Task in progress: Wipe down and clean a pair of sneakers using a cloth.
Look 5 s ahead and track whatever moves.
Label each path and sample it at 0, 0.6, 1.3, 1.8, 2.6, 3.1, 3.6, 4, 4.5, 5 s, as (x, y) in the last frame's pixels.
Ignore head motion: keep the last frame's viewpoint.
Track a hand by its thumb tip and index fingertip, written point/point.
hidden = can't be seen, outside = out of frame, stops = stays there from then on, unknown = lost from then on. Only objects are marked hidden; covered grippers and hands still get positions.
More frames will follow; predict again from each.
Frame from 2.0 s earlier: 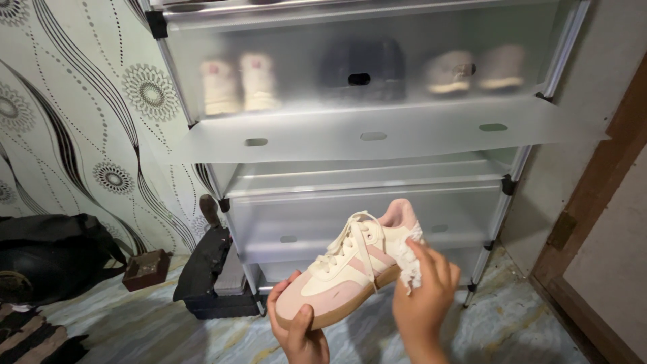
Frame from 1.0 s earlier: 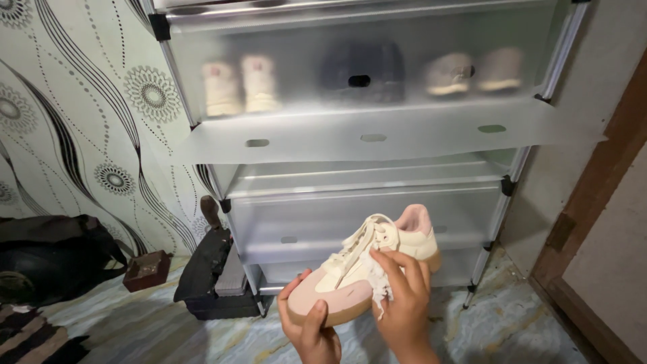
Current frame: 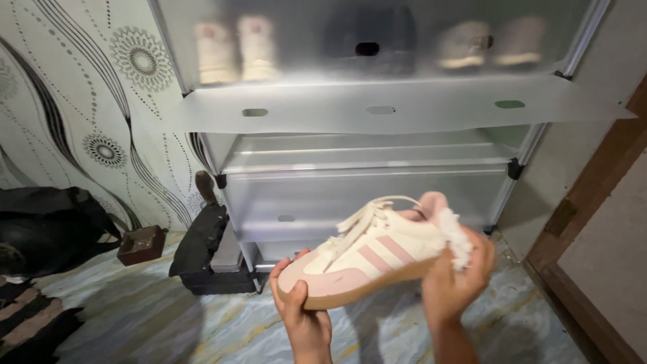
pink and white sneaker: (366, 255) (348, 268) (333, 278) (327, 274) (354, 255) (344, 256) (340, 262) (349, 277) (362, 293) (385, 249)
white wiping cloth: (455, 238) (445, 247) (356, 312) (369, 297) (360, 284) (412, 260) (399, 269) (429, 247) (441, 345) (417, 273)
left hand: (299, 284)/(285, 261) (305, 292)/(308, 258) (286, 310)/(301, 268) (291, 300)/(294, 266) (336, 278)/(324, 251) (321, 281)/(315, 251) (313, 288)/(306, 254) (306, 308)/(295, 240) (315, 267)/(305, 238) (394, 276)/(367, 249)
right hand: (448, 247)/(458, 231) (440, 246)/(444, 233) (345, 310)/(349, 285) (373, 293)/(361, 268) (370, 289)/(355, 263) (414, 271)/(409, 241) (403, 276)/(394, 248) (442, 243)/(431, 234) (400, 310)/(389, 299) (415, 270)/(412, 266)

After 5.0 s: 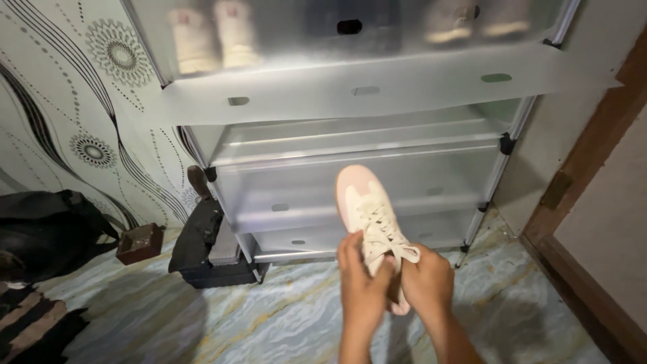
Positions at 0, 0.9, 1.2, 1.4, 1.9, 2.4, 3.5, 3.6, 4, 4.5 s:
pink and white sneaker: (375, 233) (354, 234) (355, 237) (354, 239) (358, 243) (350, 244) (361, 261) (358, 259) (358, 252) (344, 244)
white wiping cloth: (408, 254) (390, 258) (391, 258) (390, 260) (384, 267) (380, 270) (377, 270) (380, 274) (370, 269) (390, 284)
left hand: (384, 258)/(357, 234) (356, 271)/(334, 236) (355, 266)/(333, 240) (356, 262)/(333, 241) (357, 265)/(335, 243) (339, 271)/(330, 241) (339, 272)/(334, 245) (335, 271)/(329, 243) (336, 265)/(332, 241) (318, 254)/(313, 231)
right hand: (406, 251)/(403, 247) (382, 264)/(385, 248) (380, 260)/(383, 249) (379, 262)/(383, 249) (379, 266)/(382, 251) (367, 271)/(376, 245) (383, 279)/(365, 260) (386, 280)/(368, 263) (377, 279)/(357, 256) (395, 291)/(378, 278)

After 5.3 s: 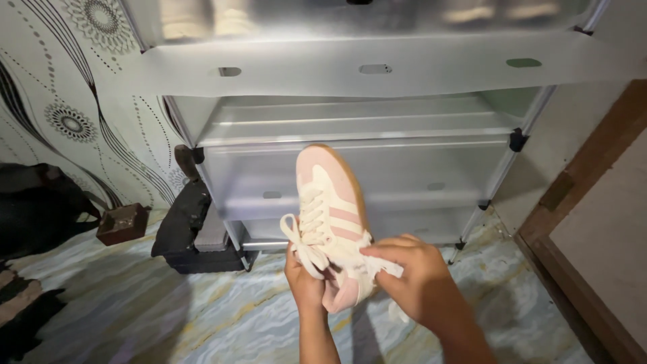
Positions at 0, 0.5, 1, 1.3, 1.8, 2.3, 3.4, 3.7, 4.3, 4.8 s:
pink and white sneaker: (332, 224) (371, 242) (357, 244) (354, 247) (357, 255) (351, 243) (337, 237) (321, 236) (325, 237) (342, 235)
white wiping cloth: (378, 267) (420, 221) (393, 252) (405, 229) (369, 260) (375, 269) (376, 267) (375, 282) (382, 270) (357, 271)
left hand: (314, 244)/(297, 221) (345, 263)/(340, 232) (333, 262)/(328, 234) (326, 258)/(321, 233) (333, 264)/(329, 237) (326, 270)/(322, 233) (319, 264)/(310, 233) (303, 256)/(289, 235) (309, 253)/(293, 231) (325, 255)/(311, 231)
right hand: (379, 277)/(364, 255) (426, 231)/(423, 202) (399, 259)/(385, 238) (410, 240)/(400, 208) (370, 269)/(359, 244) (375, 268)/(363, 248) (372, 268)/(363, 251) (371, 287)/(363, 270) (383, 277)/(365, 260) (370, 279)/(345, 254)

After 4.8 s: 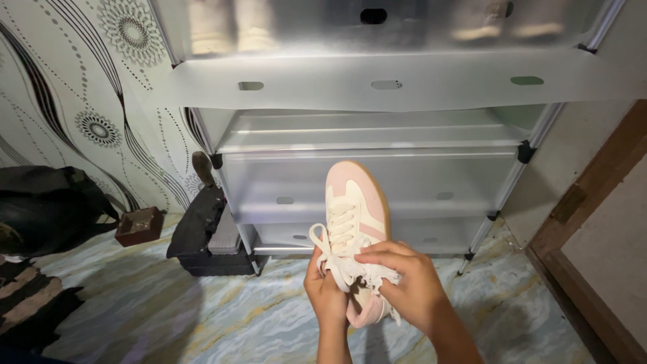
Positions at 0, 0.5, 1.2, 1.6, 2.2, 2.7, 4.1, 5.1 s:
pink and white sneaker: (356, 240) (345, 240) (350, 242) (352, 241) (354, 241) (354, 241) (359, 253) (375, 283)
white wiping cloth: (372, 274) (379, 268) (398, 253) (409, 248) (412, 247) (403, 249) (376, 222) (401, 220)
left hand: (338, 259)/(325, 235) (329, 256)/(315, 234) (332, 257)/(319, 236) (332, 258)/(319, 234) (333, 256)/(319, 233) (334, 256)/(318, 232) (328, 259)/(328, 244) (348, 281)/(361, 259)
right hand: (385, 283)/(360, 257) (395, 277)/(373, 249) (408, 248)/(405, 240) (420, 235)/(417, 229) (429, 229)/(418, 221) (410, 245)/(402, 230) (389, 249)/(382, 235) (419, 247)/(406, 229)

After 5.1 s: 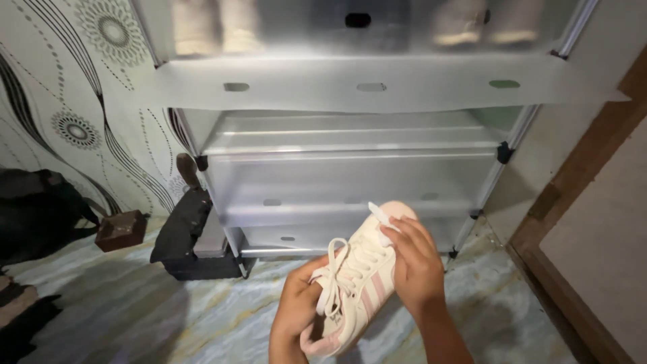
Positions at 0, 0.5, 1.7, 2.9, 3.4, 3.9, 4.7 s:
pink and white sneaker: (359, 280) (367, 265) (390, 167) (366, 192) (355, 185) (350, 189) (356, 190)
white wiping cloth: (382, 217) (398, 227) (377, 207) (386, 180) (366, 208) (340, 229) (352, 218)
left hand: (333, 279)/(345, 256) (339, 273)/(346, 248) (352, 172)/(353, 145) (346, 173)/(352, 157) (330, 162)/(337, 144) (324, 167)/(331, 151) (329, 173)/(335, 157)
right hand: (400, 243)/(388, 226) (405, 249)/(398, 233) (396, 221)/(382, 209) (407, 200)/(393, 184) (389, 219)/(372, 206) (372, 241)/(357, 228) (378, 230)/(363, 218)

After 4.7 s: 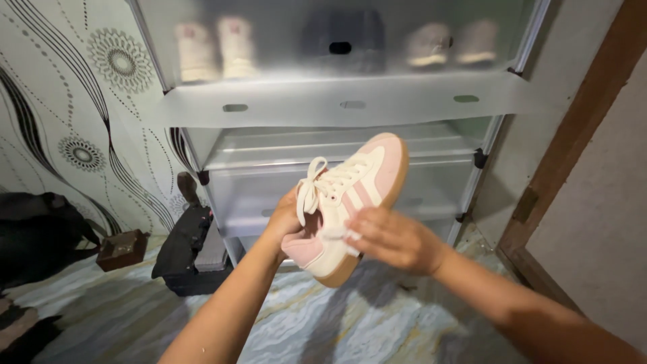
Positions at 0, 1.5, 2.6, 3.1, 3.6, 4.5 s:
pink and white sneaker: (346, 207) (364, 228) (344, 248) (325, 229) (335, 230) (335, 222)
white wiping cloth: (340, 234) (403, 158) (345, 222) (364, 187) (363, 211) (332, 221)
left hand: (320, 192)/(325, 177) (337, 220)/(352, 200) (313, 248)/(333, 246) (288, 225)/(305, 210) (311, 218)/(318, 202) (310, 212)/(313, 203)
right hand: (365, 245)/(350, 233) (420, 176)/(410, 167) (361, 226)/(350, 220) (379, 205)/(368, 199) (373, 224)/(362, 209) (354, 241)/(340, 225)

